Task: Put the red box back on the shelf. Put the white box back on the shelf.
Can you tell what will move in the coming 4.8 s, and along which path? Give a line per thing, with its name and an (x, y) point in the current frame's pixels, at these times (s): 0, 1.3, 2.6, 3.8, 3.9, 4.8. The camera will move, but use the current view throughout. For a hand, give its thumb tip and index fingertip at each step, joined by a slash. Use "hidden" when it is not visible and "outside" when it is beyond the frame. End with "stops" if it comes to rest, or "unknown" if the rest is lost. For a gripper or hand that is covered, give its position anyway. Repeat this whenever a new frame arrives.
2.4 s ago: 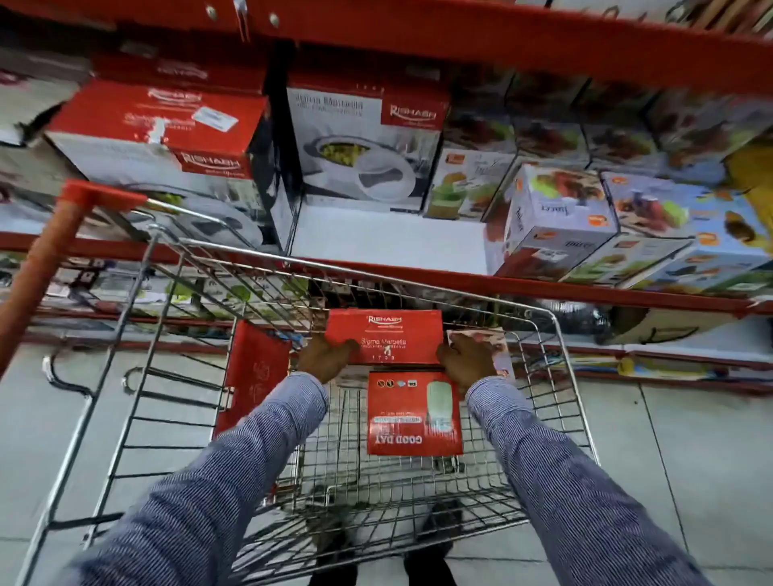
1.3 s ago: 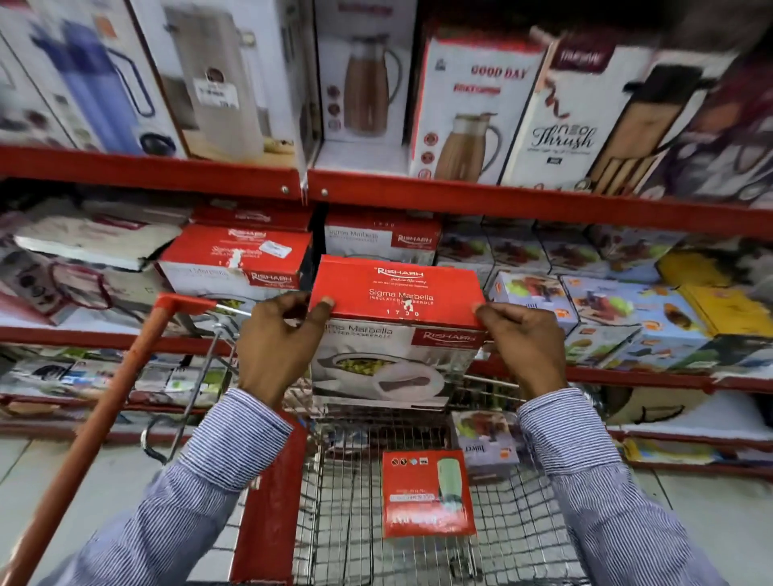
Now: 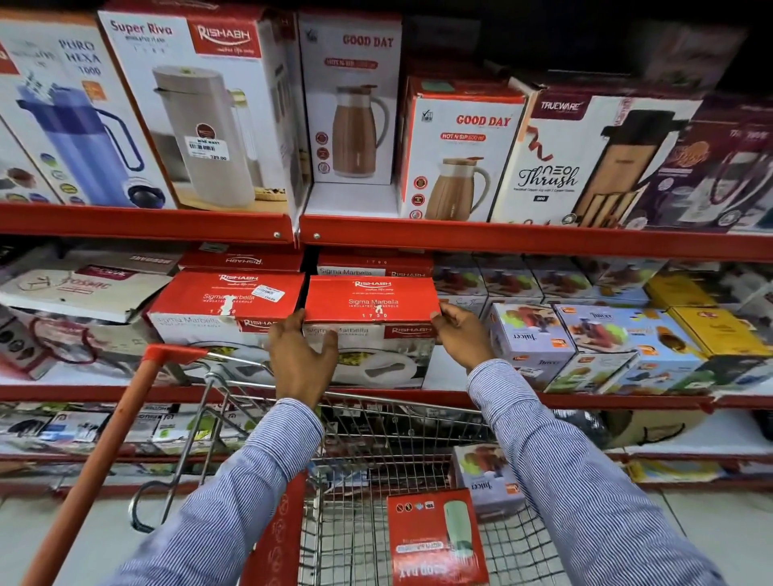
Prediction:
white juicer box: (488, 480) (497, 477) (493, 387) (468, 347) (467, 344) (468, 338)
left hand: (333, 333)/(303, 315) (494, 467)/(476, 469) (495, 407)/(483, 378) (442, 377)/(444, 334) (443, 373)/(445, 336) (453, 439)/(439, 389)
right hand: (431, 317)/(427, 309) (522, 480)/(520, 466) (529, 380)/(530, 371) (509, 348)/(504, 332) (507, 345)/(503, 329) (495, 429)/(499, 393)

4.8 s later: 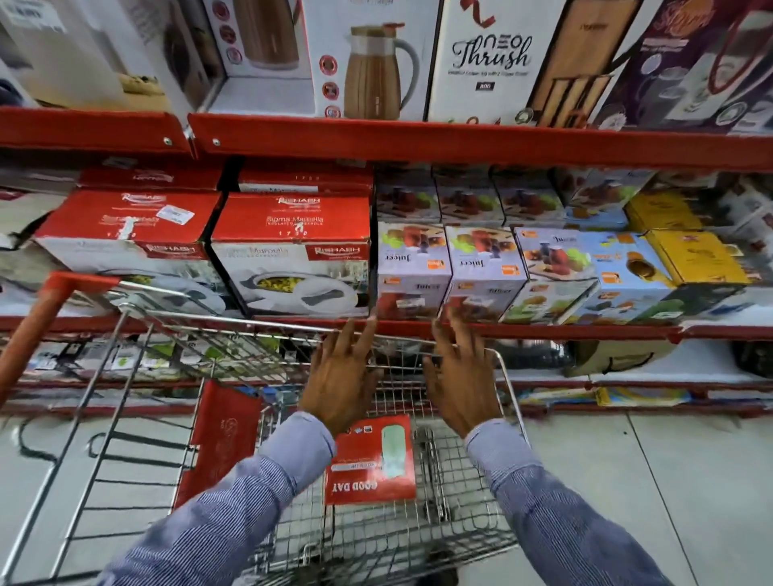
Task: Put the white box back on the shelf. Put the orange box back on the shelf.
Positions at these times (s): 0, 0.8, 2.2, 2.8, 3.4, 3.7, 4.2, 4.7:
orange Good Day flask box: (371, 462) (358, 424) outside outside outside outside stops
left hand: (380, 369)/(370, 318) (326, 422)/(318, 413) outside outside outside outside outside (168, 137)/(151, 115)
right hand: (426, 359)/(438, 323) (395, 397)/(385, 406) outside outside outside outside outside (310, 68)/(321, 33)

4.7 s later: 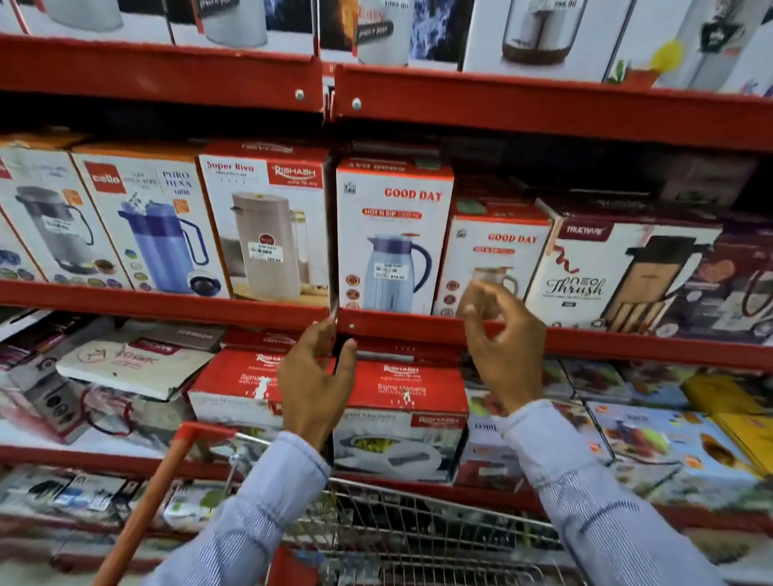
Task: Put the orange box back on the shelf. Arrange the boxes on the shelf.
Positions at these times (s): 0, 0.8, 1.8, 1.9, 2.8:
left hand: (351, 339)/(336, 320) (358, 425)/(331, 400) (477, 476)/(467, 466) (489, 473)/(478, 469) (486, 470)/(480, 463)
right hand: (468, 306)/(473, 283) (455, 430)/(450, 414) (508, 441)/(514, 391) (505, 443)/(509, 388) (513, 457)/(502, 392)

